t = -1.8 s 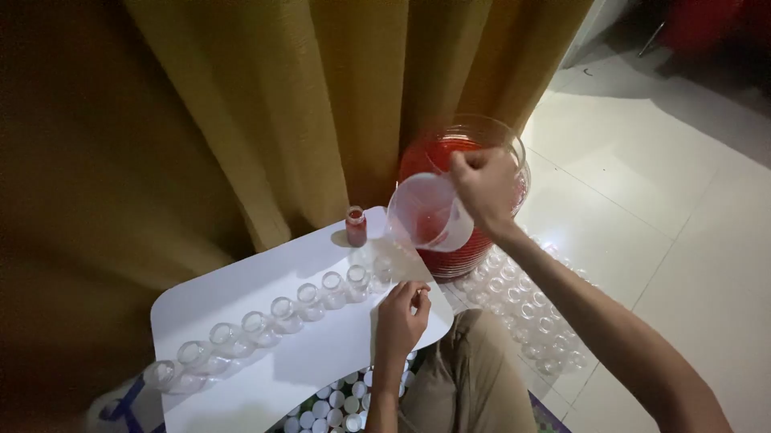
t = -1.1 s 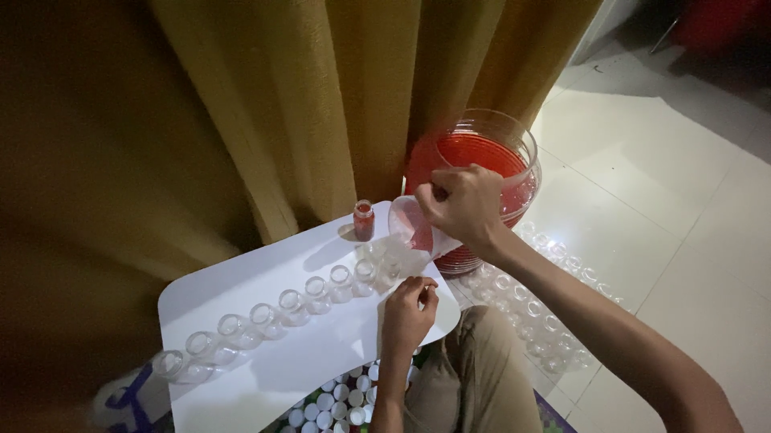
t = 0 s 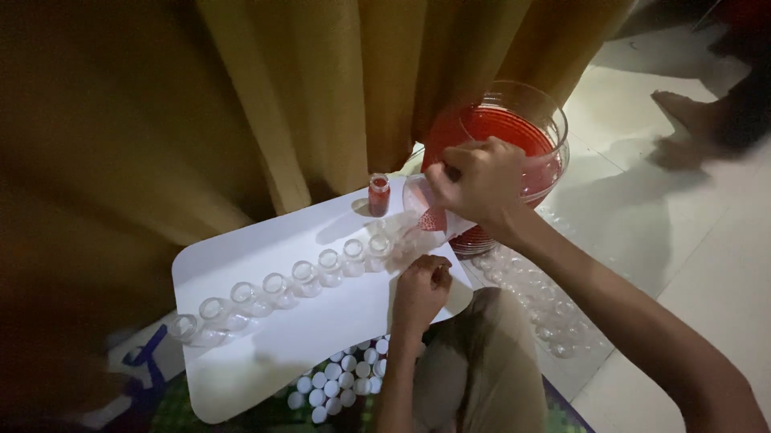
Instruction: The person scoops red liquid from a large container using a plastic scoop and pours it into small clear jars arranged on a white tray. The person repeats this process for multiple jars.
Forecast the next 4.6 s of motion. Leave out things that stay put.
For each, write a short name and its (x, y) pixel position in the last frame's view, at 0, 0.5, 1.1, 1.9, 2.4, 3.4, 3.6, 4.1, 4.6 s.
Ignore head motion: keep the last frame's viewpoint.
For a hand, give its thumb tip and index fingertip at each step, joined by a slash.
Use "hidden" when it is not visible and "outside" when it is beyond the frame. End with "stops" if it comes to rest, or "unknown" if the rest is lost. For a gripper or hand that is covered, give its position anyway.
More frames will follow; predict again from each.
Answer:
translucent plastic measuring scoop: (430, 209) (429, 210) (426, 212) (425, 213) (423, 213) (544, 96) (513, 129) (500, 132) (485, 164)
right hand: (441, 166)/(456, 183) (436, 169)/(457, 183) (429, 174)/(447, 192) (422, 176)/(439, 192) (415, 179)/(429, 188) (581, 68)/(570, 70) (534, 123)/(538, 123) (510, 138)/(522, 126) (491, 138)/(487, 151)

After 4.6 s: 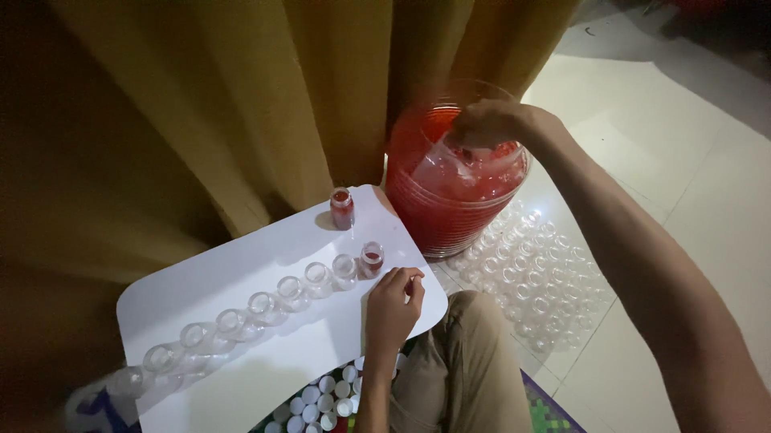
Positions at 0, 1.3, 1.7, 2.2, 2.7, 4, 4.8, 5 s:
translucent plastic measuring scoop: (448, 166) (446, 152) (455, 156) (454, 146) (458, 165) (448, 132) (463, 124) (464, 121)
right hand: (452, 140)/(450, 153) (445, 120)/(461, 139) (466, 135)/(474, 125) (486, 118)/(472, 116) (480, 144)/(460, 138) (484, 119)/(477, 128) (501, 113)/(495, 120) (511, 109)/(503, 122)

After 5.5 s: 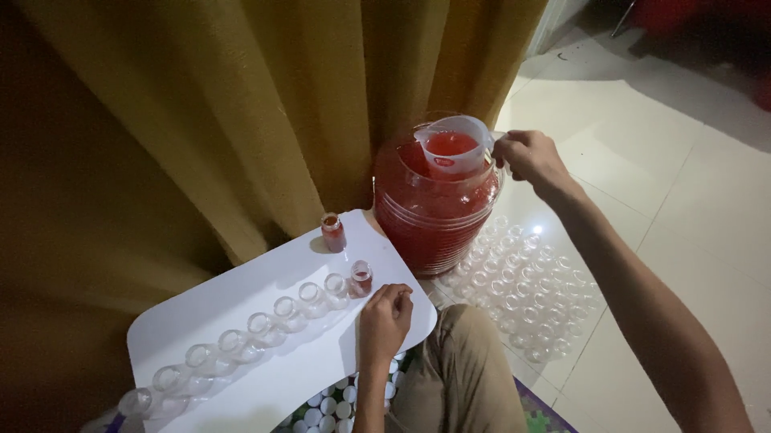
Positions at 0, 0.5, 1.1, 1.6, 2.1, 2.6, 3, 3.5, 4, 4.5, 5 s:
translucent plastic measuring scoop: (454, 147) (459, 159) (457, 161) (457, 163) (458, 151) (448, 132) (443, 142) (440, 147) stops
right hand: (501, 149)/(494, 161) (499, 167)/(491, 175) (485, 166)/(488, 176) (488, 165)/(486, 175) (498, 141)/(499, 153) (500, 103)/(492, 125) (494, 105)/(490, 131) (486, 106)/(479, 132) stops

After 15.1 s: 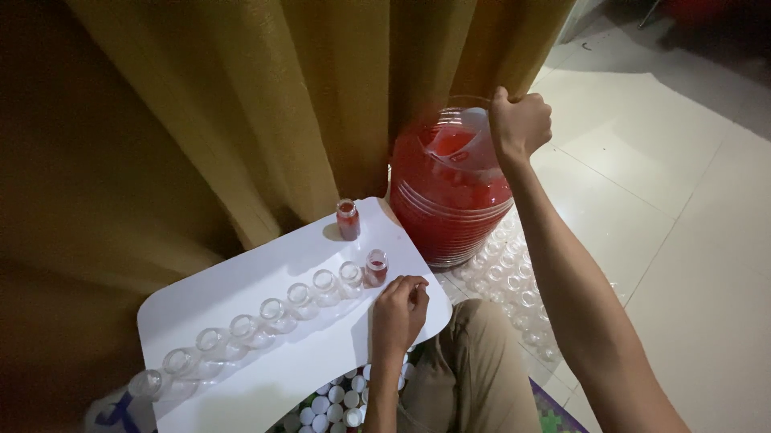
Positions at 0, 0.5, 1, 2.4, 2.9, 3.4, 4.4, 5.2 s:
right hand: (505, 91)/(505, 115) (504, 90)/(509, 111) (504, 91)/(509, 113) (503, 92)/(508, 112) (501, 94)/(504, 113) (499, 99)/(497, 123) (495, 99)/(492, 130) (496, 102)/(496, 132)

